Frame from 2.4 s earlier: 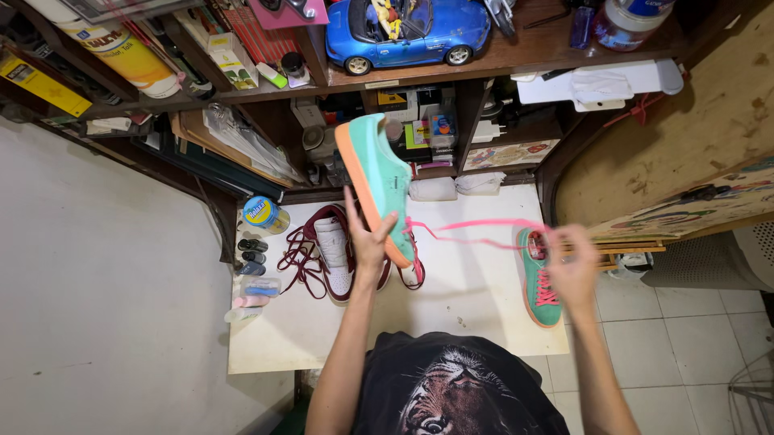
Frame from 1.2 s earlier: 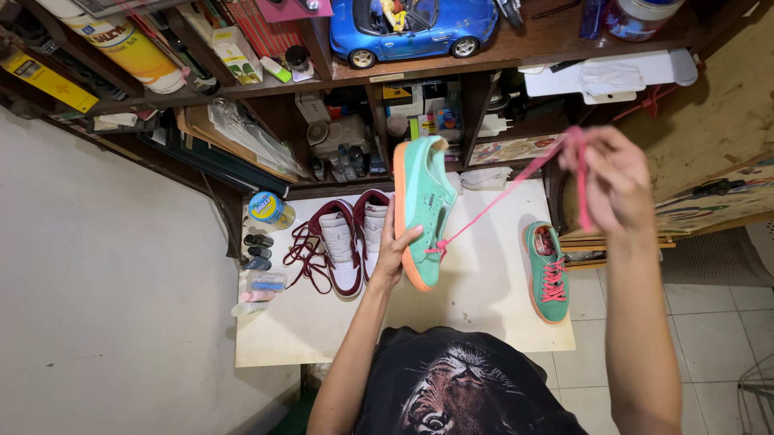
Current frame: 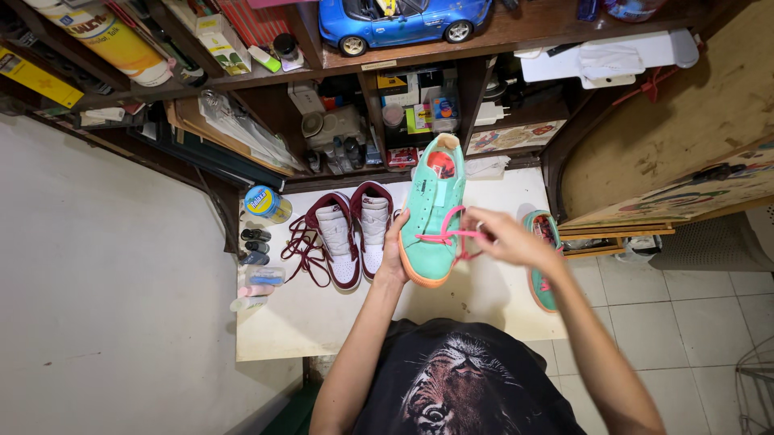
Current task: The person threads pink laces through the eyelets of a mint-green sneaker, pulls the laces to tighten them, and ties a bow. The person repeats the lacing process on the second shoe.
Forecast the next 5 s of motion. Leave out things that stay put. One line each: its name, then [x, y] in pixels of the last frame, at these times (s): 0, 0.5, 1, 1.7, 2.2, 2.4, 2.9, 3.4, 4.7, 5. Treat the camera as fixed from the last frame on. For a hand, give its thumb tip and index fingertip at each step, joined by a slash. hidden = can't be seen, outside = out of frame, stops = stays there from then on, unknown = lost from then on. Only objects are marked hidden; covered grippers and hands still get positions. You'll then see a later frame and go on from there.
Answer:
mint-green sneaker: [434, 210] [440, 219] [434, 208] [427, 199] [432, 198] [442, 201] [418, 201] [415, 207] [427, 210] [427, 209]
pink shoelace: [452, 232] [459, 222] [458, 226] [450, 219] [457, 229] [461, 235] [457, 236] [451, 245] [460, 245] [468, 240]
left hand: [407, 210]/[436, 206] [416, 218]/[441, 211] [421, 211]/[438, 201] [406, 221]/[426, 208] [413, 230]/[428, 198] [420, 238]/[421, 190] [403, 220]/[419, 204] [401, 220]/[412, 204] [427, 217]/[420, 200] [426, 213]/[422, 199]
right hand: [475, 237]/[467, 229] [474, 200]/[474, 193] [466, 244]/[465, 239] [458, 241]/[461, 247] [463, 247]/[464, 254] [460, 249]/[461, 255] [483, 231]/[478, 234] [466, 239]/[466, 244] [474, 229]/[470, 232] [495, 224]/[491, 228]

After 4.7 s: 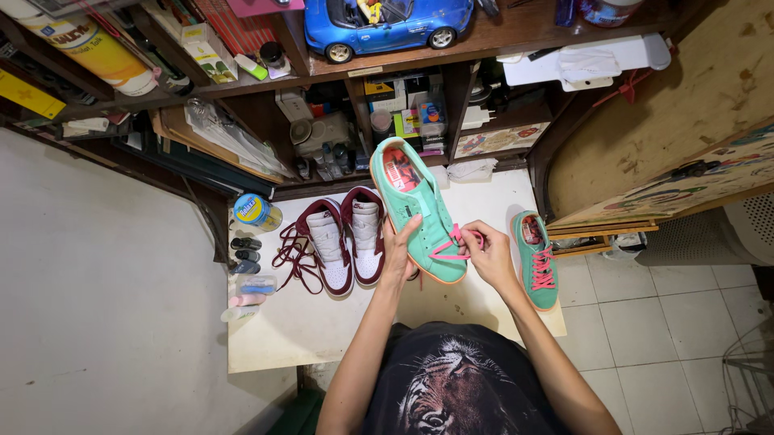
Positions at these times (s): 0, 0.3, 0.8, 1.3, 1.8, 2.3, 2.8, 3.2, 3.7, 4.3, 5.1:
mint-green sneaker: [417, 211] [417, 210] [413, 209] [417, 208] [402, 196] [403, 204] [405, 204] [398, 200] [393, 194] [398, 192] [363, 189]
pink shoelace: [451, 245] [458, 240] [449, 254] [448, 222] [425, 269] [435, 246] [427, 261] [435, 247] [435, 241] [425, 247] [444, 218]
left hand: [418, 219]/[411, 202] [416, 215]/[412, 200] [418, 222]/[404, 197] [421, 216]/[413, 200] [398, 201]/[396, 182] [405, 211]/[403, 194] [407, 214]/[401, 193] [396, 209]/[391, 191] [390, 200]/[387, 183] [401, 199]/[391, 181] [354, 193]/[353, 180]
right hand: [465, 230]/[460, 233] [485, 224]/[481, 228] [454, 231]/[455, 234] [441, 245]/[433, 231] [479, 247]/[477, 240] [498, 208]/[497, 211] [448, 233]/[448, 229] [524, 206]/[528, 183] [515, 205]/[515, 199] [440, 243]/[451, 235] [594, 231]/[592, 228]

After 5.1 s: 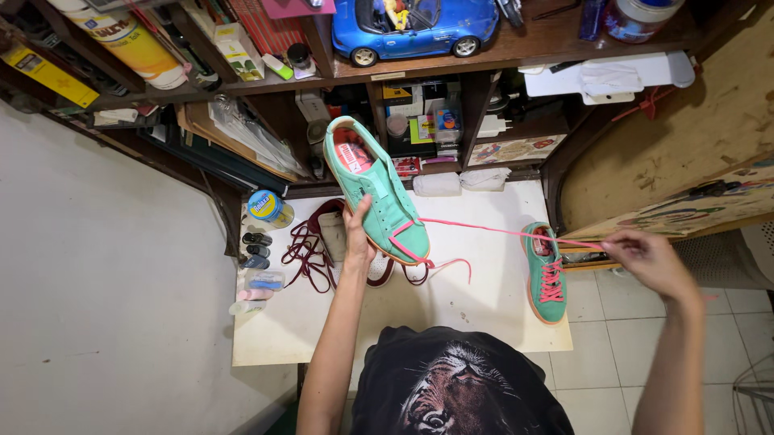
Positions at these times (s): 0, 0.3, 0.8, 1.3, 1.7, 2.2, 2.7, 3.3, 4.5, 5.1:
mint-green sneaker: [376, 193] [399, 201] [411, 202] [393, 205] [400, 204] [396, 201] [416, 202] [483, 261] [478, 227] [475, 228]
pink shoelace: [453, 226] [448, 231] [453, 259] [448, 254] [451, 249] [449, 251] [467, 242] [506, 245] [489, 196] [485, 193]
left hand: [367, 198]/[366, 184] [375, 201]/[391, 190] [425, 222]/[394, 195] [390, 216]/[373, 196] [402, 221]/[382, 196] [396, 215]/[369, 196] [402, 222]/[393, 203] [478, 265]/[462, 197] [482, 225]/[456, 197] [472, 226]/[456, 196]
right hand: [604, 246]/[603, 244] [556, 224]/[564, 212] [450, 233]/[450, 240] [451, 249]/[455, 254] [459, 225]/[456, 243] [451, 254]/[453, 255] [482, 240]/[471, 230] [504, 213]/[498, 196] [480, 201]/[491, 190] [502, 195]/[506, 190]

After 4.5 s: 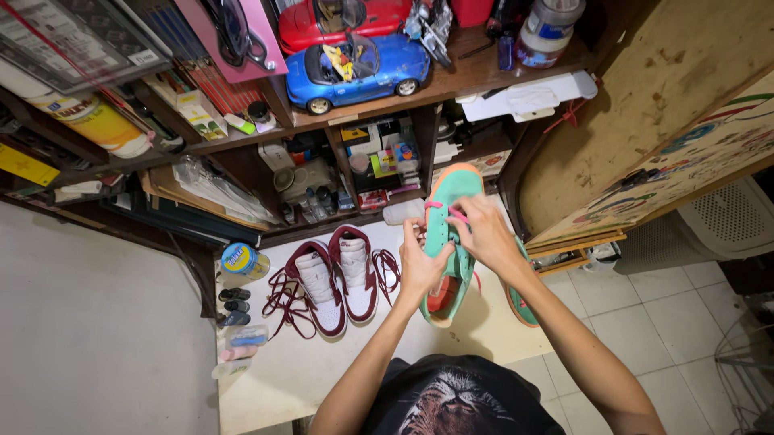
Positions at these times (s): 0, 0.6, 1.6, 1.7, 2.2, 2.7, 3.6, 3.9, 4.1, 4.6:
mint-green sneaker: [450, 245] [447, 247] [449, 279] [449, 279] [452, 291] [448, 287] [434, 280] [414, 274] [410, 275] [424, 274]
pink shoelace: [453, 215] [449, 213] [458, 234] [437, 237] [428, 251] [452, 246] [431, 241] [458, 235] [479, 241] [443, 239]
left hand: [453, 243]/[425, 221] [444, 245]/[425, 220] [440, 271]/[441, 252] [439, 271]/[441, 254] [450, 278]/[446, 252] [421, 271]/[432, 257] [424, 268]/[417, 240] [398, 265]/[388, 237] [395, 267]/[382, 236] [413, 272]/[399, 234]
right hand: [446, 221]/[454, 210] [465, 213]/[467, 208] [481, 225]/[479, 212] [450, 241]/[451, 230] [447, 248]/[448, 242] [480, 241]/[478, 236] [448, 242]/[449, 237] [519, 227]/[519, 226] [541, 231]/[542, 228] [442, 252]/[450, 244]

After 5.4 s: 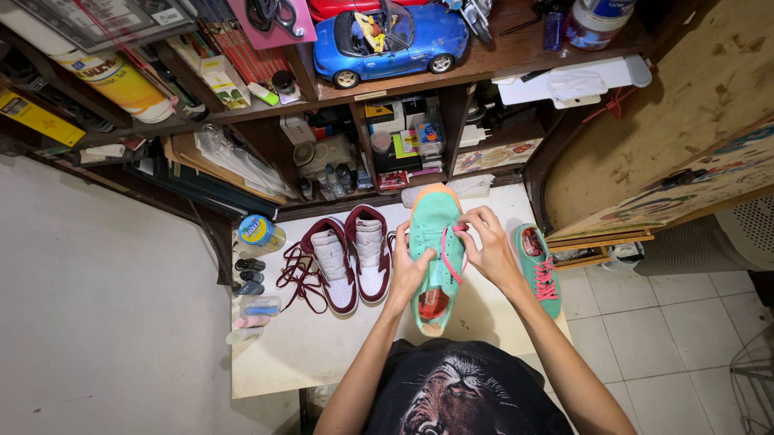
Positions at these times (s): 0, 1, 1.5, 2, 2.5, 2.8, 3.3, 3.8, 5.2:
mint-green sneaker: [435, 257] [409, 255] [423, 265] [421, 256] [394, 256] [419, 261] [412, 257] [412, 257] [502, 292]
pink shoelace: [449, 248] [472, 236] [455, 238] [459, 244] [474, 233] [455, 247] [467, 249] [470, 256] [481, 253]
left hand: [432, 249]/[415, 222] [409, 235]/[389, 224] [424, 244]/[406, 229] [422, 239]/[403, 225] [392, 235]/[373, 224] [421, 241]/[403, 227] [411, 236]/[393, 223] [414, 237]/[395, 224] [455, 276]/[448, 256]
right hand: [457, 235]/[460, 224] [548, 218]/[545, 199] [467, 240]/[471, 224] [486, 228]/[486, 224] [554, 215]/[562, 207] [445, 242]/[452, 232] [513, 219]/[515, 218] [470, 245]/[476, 220] [531, 310]/[533, 305]

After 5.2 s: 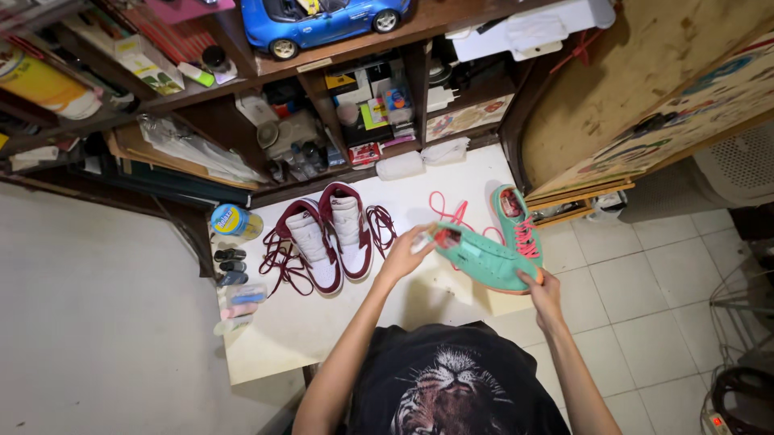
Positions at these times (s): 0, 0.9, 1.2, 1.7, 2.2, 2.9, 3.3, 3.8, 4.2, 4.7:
mint-green sneaker: [486, 259] [413, 235] [412, 235] [424, 223] [423, 220] [424, 220] [433, 208] [462, 193] stops
pink shoelace: [457, 217] [457, 217] [457, 217] [475, 213] [432, 195] [442, 208] [449, 190] [501, 165] stops
mint-green sneaker with pink laces: [518, 225] [518, 225] [518, 225] [518, 225] [518, 225] [518, 225] [518, 225] [517, 226] [516, 229] [503, 202]
maroon shoelace: [381, 228] [381, 228] [381, 228] [381, 228] [381, 228] [388, 237] [385, 240] [393, 240] stops
left hand: [437, 248]/[428, 228] [406, 290]/[397, 283] [424, 276]/[399, 252] [440, 251]/[416, 227] [429, 265]/[410, 246] [407, 276]/[400, 270] [385, 276]/[379, 272] [438, 263]/[423, 251] [495, 253]/[479, 231] [478, 208]/[482, 201]
right hand: [515, 274]/[517, 269] [430, 274]/[441, 261] [445, 278]/[446, 246] [459, 254]/[459, 251] [426, 218]/[422, 214] [415, 246]/[438, 217] [426, 233]/[447, 211] [510, 243]/[513, 214] [507, 240]/[512, 219] [533, 216]/[541, 189]

